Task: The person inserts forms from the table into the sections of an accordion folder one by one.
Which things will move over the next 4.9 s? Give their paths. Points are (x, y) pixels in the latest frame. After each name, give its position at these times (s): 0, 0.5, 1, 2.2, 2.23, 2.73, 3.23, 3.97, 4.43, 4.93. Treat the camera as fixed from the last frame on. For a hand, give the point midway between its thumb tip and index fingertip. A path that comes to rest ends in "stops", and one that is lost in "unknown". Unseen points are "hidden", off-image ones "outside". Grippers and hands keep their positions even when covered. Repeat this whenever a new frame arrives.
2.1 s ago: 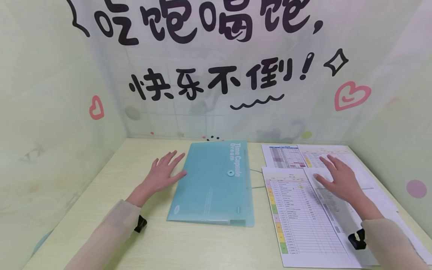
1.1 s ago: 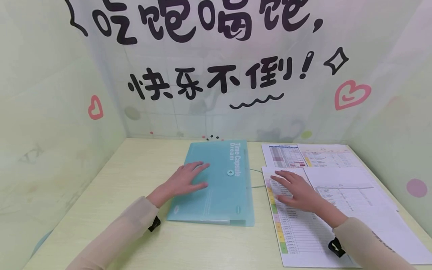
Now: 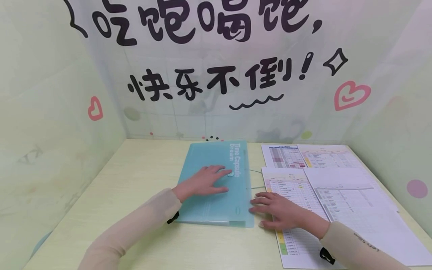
left hand: (224, 180) (232, 179) (238, 178) (241, 179) (241, 178) (240, 173) (240, 166) (238, 158) (233, 151) (227, 144)

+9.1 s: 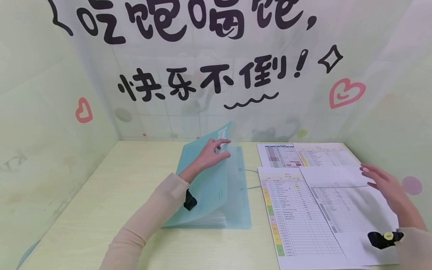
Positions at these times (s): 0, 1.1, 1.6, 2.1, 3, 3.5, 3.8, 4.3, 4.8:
white form with grey table: (357, 209) (357, 209) (357, 209) (357, 209) (357, 210) (358, 209) (359, 208) (359, 200) (352, 184)
right hand: (356, 169) (369, 190) unknown

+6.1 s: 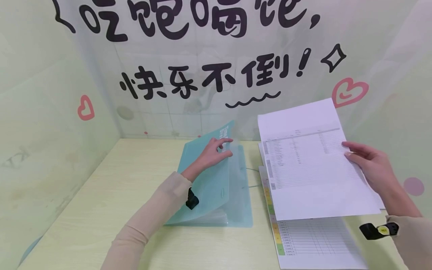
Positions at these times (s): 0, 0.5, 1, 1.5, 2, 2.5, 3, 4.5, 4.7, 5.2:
white form with grey table: (315, 160) (296, 159) (275, 166) (261, 167) (259, 162) (249, 164) (249, 167) (237, 169) stops
right hand: (336, 148) (320, 151) (298, 157) (283, 158) (283, 153) (273, 155) (273, 157) (253, 162) stops

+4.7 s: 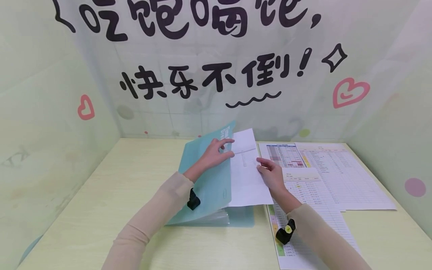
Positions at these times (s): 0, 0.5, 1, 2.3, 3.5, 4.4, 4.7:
right hand: (251, 162) (252, 161) (246, 160) (246, 174) (230, 180) (233, 179) (247, 173)

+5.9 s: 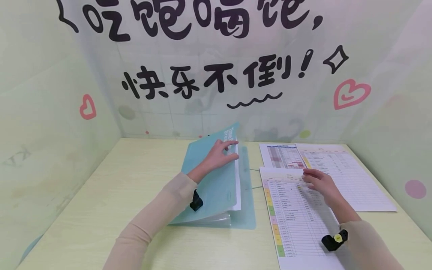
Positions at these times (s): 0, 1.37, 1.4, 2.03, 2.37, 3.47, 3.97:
form with multicolored margin: (306, 214) (306, 214) (306, 214) (306, 213) (307, 209) (303, 181) (297, 177)
right hand: (296, 173) (322, 194) (323, 195) (319, 196) (318, 190) (323, 169) (319, 171)

